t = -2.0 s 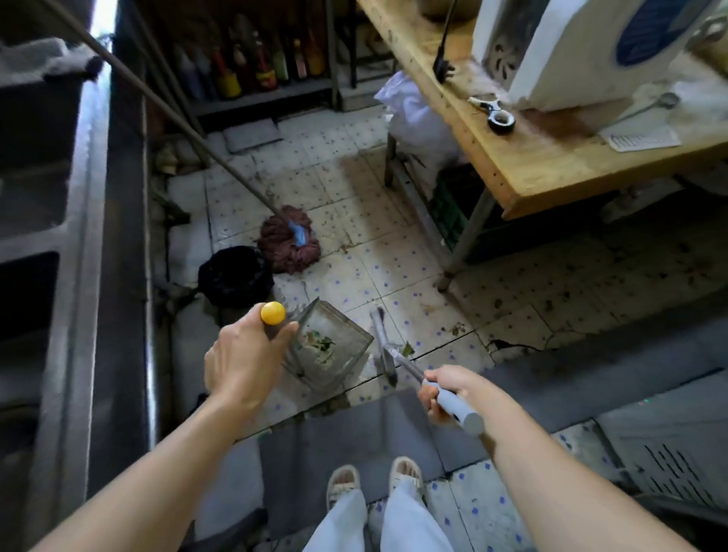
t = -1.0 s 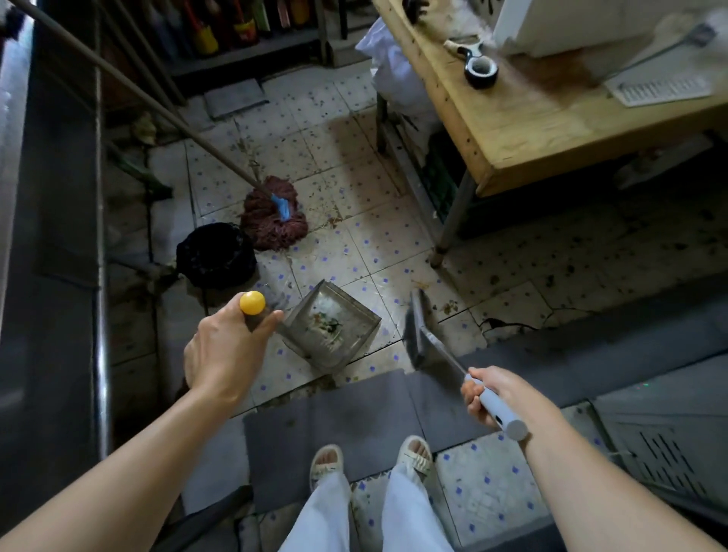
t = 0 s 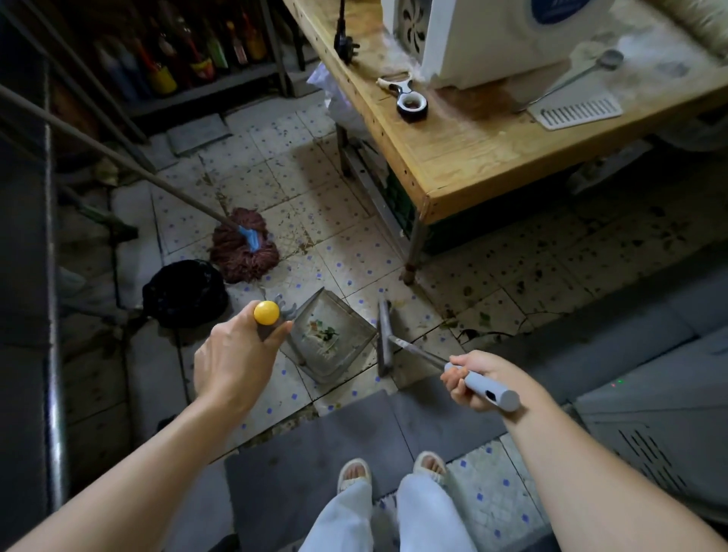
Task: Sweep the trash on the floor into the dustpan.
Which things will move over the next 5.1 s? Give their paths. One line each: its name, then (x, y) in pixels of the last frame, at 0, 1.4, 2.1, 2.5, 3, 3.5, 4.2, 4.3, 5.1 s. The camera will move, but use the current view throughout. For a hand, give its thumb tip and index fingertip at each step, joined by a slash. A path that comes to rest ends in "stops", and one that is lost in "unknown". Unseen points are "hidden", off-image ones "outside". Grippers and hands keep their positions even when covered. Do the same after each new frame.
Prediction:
gray dustpan with yellow-tipped long handle: (323, 336) (497, 298) (561, 277) (567, 264) (587, 250) (636, 217) (651, 194) (646, 195) (617, 208)
broom with gray handle: (423, 354) (558, 342) (632, 313) (612, 333) (654, 319) (674, 274) (698, 237) (689, 242) (640, 241)
left hand: (289, 317)/(270, 327) (470, 276)/(450, 275) (532, 251)/(511, 253) (541, 240)/(522, 241) (566, 229)/(549, 227) (608, 199)/(594, 197) (624, 185)/(616, 180) (619, 188)/(613, 183) (593, 191)/(581, 188)
right hand: (447, 359)/(453, 368) (573, 365)/(583, 372) (639, 334)/(654, 338) (615, 353)/(629, 359) (650, 347)/(658, 351) (653, 282)/(663, 280) (682, 252)/(701, 248) (675, 256)/(693, 252) (650, 255)/(668, 254)

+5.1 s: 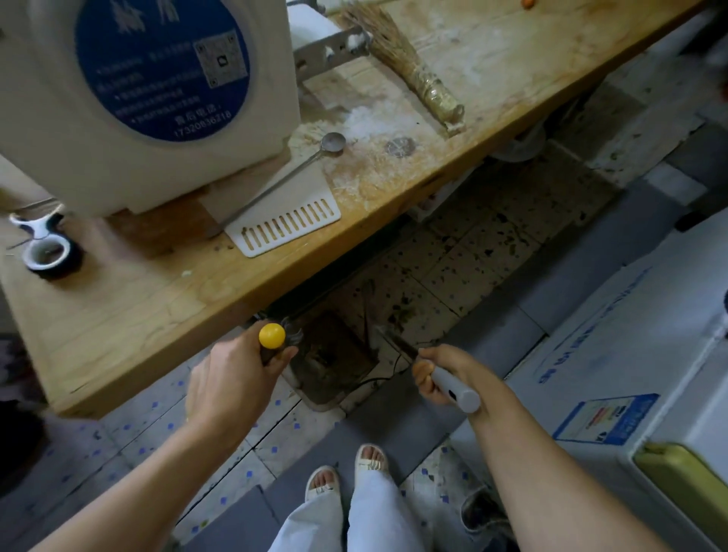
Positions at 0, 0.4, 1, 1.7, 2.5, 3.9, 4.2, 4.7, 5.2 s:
gray dustpan with yellow-tipped long handle: (324, 359) (338, 347) (429, 269) (429, 251) (488, 205) (545, 172) (535, 164) (536, 157) (568, 136)
broom with gray handle: (402, 345) (415, 333) (507, 268) (462, 248) (520, 216) (560, 206) (542, 189) (535, 181) (573, 175)
left hand: (294, 341)/(275, 345) (314, 329)/(294, 338) (401, 265)/(393, 259) (409, 250)/(401, 242) (470, 200)/(464, 191) (530, 160)/(520, 151) (525, 156)/(518, 149) (529, 151)/(523, 145) (559, 126)/(548, 120)
right hand: (417, 355)/(422, 363) (431, 340)/(437, 342) (513, 282)/(516, 282) (473, 255)/(481, 252) (520, 225)/(528, 222) (564, 219)/(567, 217) (548, 197)/(554, 195) (544, 188)/(549, 185) (576, 183)/(584, 179)

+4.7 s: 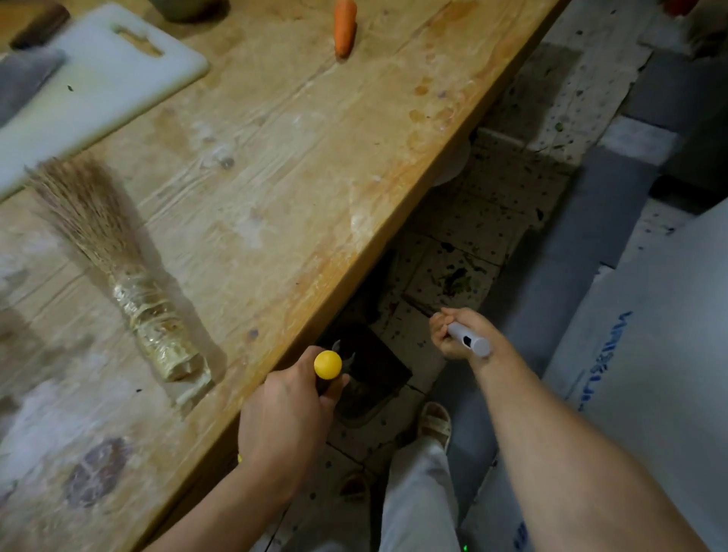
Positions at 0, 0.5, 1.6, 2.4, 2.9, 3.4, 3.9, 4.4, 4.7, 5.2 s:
gray dustpan with yellow-tipped long handle: (362, 373) (412, 304) (478, 259) (486, 277) (513, 213) (523, 187) (508, 175) (509, 180) (495, 166) (528, 139)
broom with gray handle: (420, 307) (475, 275) (519, 255) (574, 311) (546, 229) (600, 235) (541, 196) (562, 201) (532, 206) (542, 166)
left hand: (346, 368)/(336, 353) (392, 293)/(376, 283) (458, 243)/(445, 232) (465, 245)/(446, 229) (494, 196)/(479, 186) (502, 169)/(486, 159) (495, 161)/(482, 154) (494, 167)/(480, 156) (480, 160)/(471, 149) (516, 133)/(501, 124)
right hand: (437, 310)/(438, 315) (484, 283)/(489, 283) (529, 275)/(529, 278) (550, 323)/(559, 322) (547, 242)/(557, 241) (570, 253)/(575, 248) (543, 205)/(549, 201) (545, 220)/(550, 214) (517, 218)/(521, 213) (543, 179)/(554, 174)

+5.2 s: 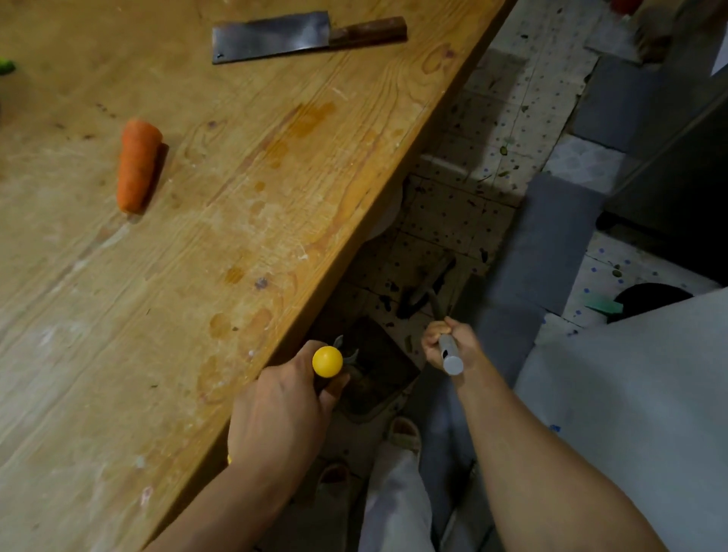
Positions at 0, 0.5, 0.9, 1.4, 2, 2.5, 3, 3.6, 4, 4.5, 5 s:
gray dustpan with yellow-tipped long handle: (367, 369) (412, 340) (351, 420) (308, 442) (297, 482) (277, 522) outside outside (291, 525) outside outside
broom with gray handle: (436, 307) (463, 280) (443, 359) (407, 376) (411, 406) (391, 472) (379, 500) (362, 486) (402, 406) (406, 458) (400, 429)
left hand: (349, 365)/(336, 339) (382, 333)/(367, 309) (323, 401)/(307, 381) (285, 430)/(270, 410) (266, 465)/(253, 442) (249, 491)/(237, 466) (231, 528)/(222, 494) outside/(204, 533) (267, 504)/(255, 477) (237, 545)/(224, 512) (235, 542)/(218, 520)
right hand: (440, 319)/(446, 325) (466, 290)/(474, 299) (446, 364)/(449, 379) (406, 381)/(405, 395) (413, 420)/(414, 443) (400, 490)/(395, 517) (381, 522)/outside (339, 518)/(332, 523) (382, 442)/(379, 451) (394, 521)/(391, 518) (385, 472)/(387, 473)

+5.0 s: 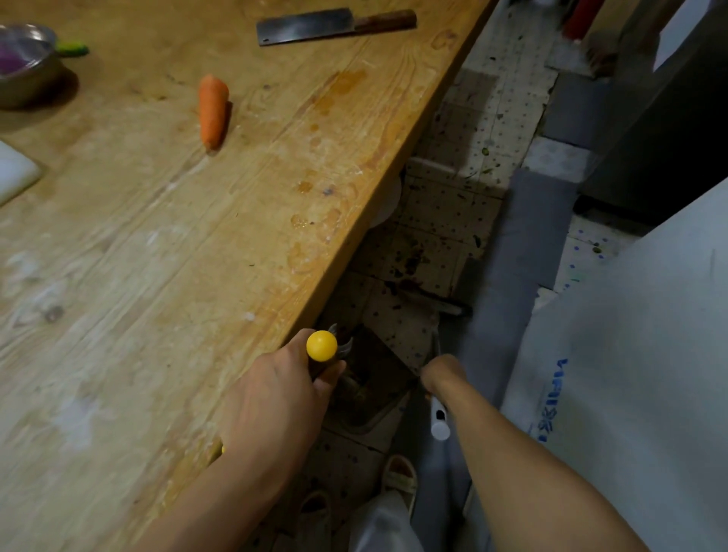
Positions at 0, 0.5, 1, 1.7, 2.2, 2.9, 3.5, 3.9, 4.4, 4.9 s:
gray dustpan with yellow-tipped long handle: (367, 377) (357, 394) (340, 424) (370, 348) (369, 302) (464, 180) (458, 173) (461, 157) (475, 140) (477, 127)
broom with gray handle: (436, 344) (434, 360) (383, 372) (401, 301) (391, 269) (485, 206) (488, 219) (483, 208) (481, 173) (475, 171)
left hand: (344, 353)/(327, 341) (333, 371)/(316, 357) (315, 396)/(298, 380) (344, 324)/(326, 311) (350, 287)/(341, 272) (443, 167)/(425, 162) (443, 154)/(427, 146) (450, 146)/(435, 136) (458, 130)/(442, 123) (465, 119)/(451, 114)
right hand: (427, 379)/(427, 384) (432, 400)/(432, 402) (394, 386)/(391, 393) (410, 298)/(414, 305) (402, 267)/(404, 268) (494, 216)/(502, 213) (501, 222)/(507, 221) (487, 223)/(490, 226) (494, 179)/(503, 173) (488, 176)/(495, 170)

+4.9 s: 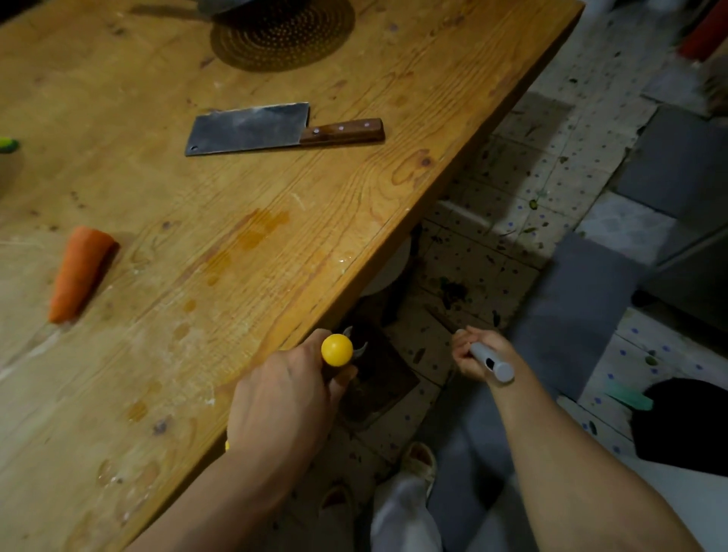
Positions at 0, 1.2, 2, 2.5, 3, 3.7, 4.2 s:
gray dustpan with yellow-tipped long handle: (373, 376) (330, 438) (259, 513) outside outside outside (226, 545)
broom with gray handle: (445, 322) (438, 384) (403, 444) (366, 551) outside (373, 529) (372, 494)
left hand: (357, 361)/(342, 345) (315, 423)/(302, 404) (250, 477)/(248, 438) outside/(177, 504) outside/(167, 520) (208, 526)/(210, 476) (215, 501)/(214, 457)
right hand: (463, 330)/(467, 333) (442, 402)/(440, 419) (407, 470)/(401, 487) outside outside outside (355, 546)/(361, 539)

